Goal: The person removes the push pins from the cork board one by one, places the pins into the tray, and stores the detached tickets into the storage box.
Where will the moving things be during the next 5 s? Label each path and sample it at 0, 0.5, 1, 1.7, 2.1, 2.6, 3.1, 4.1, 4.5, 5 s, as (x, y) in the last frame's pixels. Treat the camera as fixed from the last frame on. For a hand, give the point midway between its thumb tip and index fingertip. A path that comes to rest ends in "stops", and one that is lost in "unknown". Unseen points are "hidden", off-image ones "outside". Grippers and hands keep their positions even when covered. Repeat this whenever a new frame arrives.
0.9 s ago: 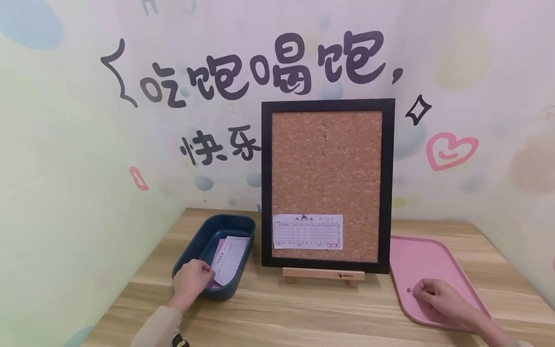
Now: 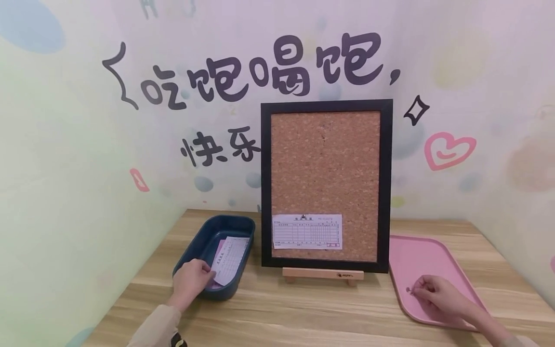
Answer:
left hand: (210, 272) (216, 260) (247, 240) (266, 228) stops
right hand: (411, 290) (412, 261) (390, 238) (343, 225) (319, 224) (313, 219) (309, 217) (303, 217) stops

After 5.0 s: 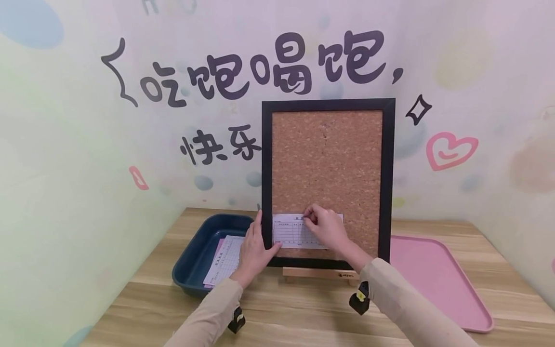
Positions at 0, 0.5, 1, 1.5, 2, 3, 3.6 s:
small dark push pin: (305, 216) (305, 217) (305, 216) (313, 218) (320, 227) (321, 230) (322, 231)
left hand: (270, 227) (270, 226) (270, 226) (270, 227) (269, 223) (282, 220) (278, 222)
right hand: (304, 218) (304, 219) (304, 218) (312, 222) (320, 229) (320, 233) (321, 234)

